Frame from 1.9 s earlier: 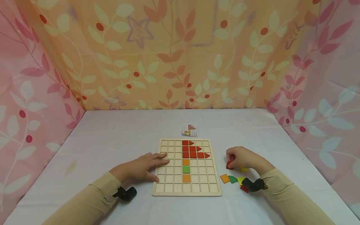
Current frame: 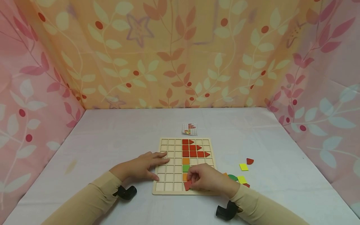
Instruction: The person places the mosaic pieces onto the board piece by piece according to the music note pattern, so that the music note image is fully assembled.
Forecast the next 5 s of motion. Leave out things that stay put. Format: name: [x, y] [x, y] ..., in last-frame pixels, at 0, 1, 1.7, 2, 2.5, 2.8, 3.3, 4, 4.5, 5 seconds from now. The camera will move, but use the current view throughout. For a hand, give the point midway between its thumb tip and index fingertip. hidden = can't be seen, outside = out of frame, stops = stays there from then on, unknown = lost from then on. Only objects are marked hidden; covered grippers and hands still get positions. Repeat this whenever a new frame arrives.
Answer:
red quarter-circle tile: [250, 161] [250, 161] [250, 161] [249, 161] [249, 161] [249, 161] [248, 160] [225, 151] [201, 151] [185, 156]
right hand: [189, 186] [187, 185] [213, 164] [231, 158] [249, 162] [249, 164] [248, 164] [225, 155] [200, 155] [185, 159]

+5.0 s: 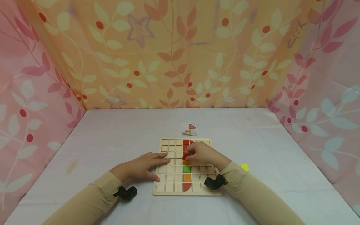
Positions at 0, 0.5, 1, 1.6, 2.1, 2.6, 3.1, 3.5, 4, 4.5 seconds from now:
red quarter-circle tile: [185, 156] [178, 167] [178, 169] stops
right hand: [185, 160] [178, 168] [177, 168] [176, 171] [182, 167] [209, 161] [233, 170] [246, 186] [245, 188] [243, 188]

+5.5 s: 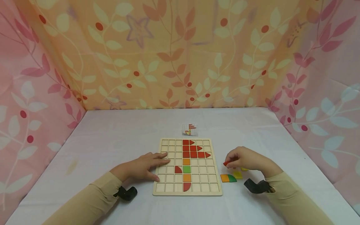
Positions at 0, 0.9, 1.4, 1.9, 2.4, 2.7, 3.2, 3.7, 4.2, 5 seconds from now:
red quarter-circle tile: [227, 163] [185, 161] [173, 167] [170, 169] stops
right hand: [225, 168] [186, 162] [172, 167] [169, 167] [169, 168] [169, 170] [168, 170] [169, 170] [179, 164] [216, 157]

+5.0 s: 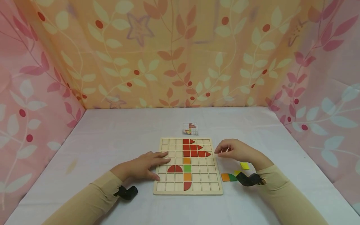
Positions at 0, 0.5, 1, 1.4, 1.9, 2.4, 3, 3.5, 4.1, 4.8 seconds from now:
orange square tile: [226, 177] [226, 177] [225, 177] [225, 177] [211, 165] [185, 169] [171, 174] [170, 177] stops
right hand: [217, 156] [226, 172] [226, 179] [226, 175] [210, 164] [184, 168] [170, 172] [169, 175] [170, 177] [200, 162]

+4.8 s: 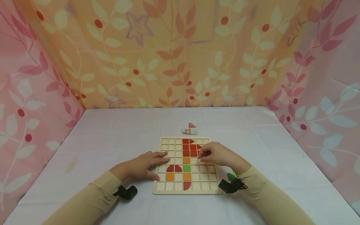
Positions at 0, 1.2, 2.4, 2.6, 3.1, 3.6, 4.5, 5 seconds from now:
yellow square tile: [235, 174] [237, 173] [205, 165] [194, 168] [179, 172] [178, 176] stops
right hand: [200, 161] [237, 175] [205, 164] [194, 168] [179, 171] [178, 175] [181, 172] [201, 165]

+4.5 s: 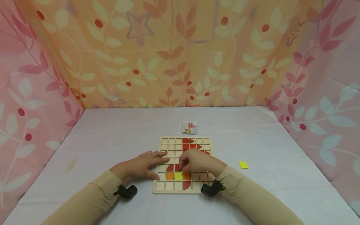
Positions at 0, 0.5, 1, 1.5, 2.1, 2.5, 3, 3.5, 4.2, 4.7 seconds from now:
green quarter-circle tile: [231, 176] [231, 176] [231, 176] [230, 176] [226, 172] [221, 159] [209, 163] [190, 169] [170, 183] [170, 186]
right hand: [181, 172] [201, 164] [224, 167] [231, 177] [229, 172] [218, 161] [208, 163] [190, 170] [171, 181] [172, 184]

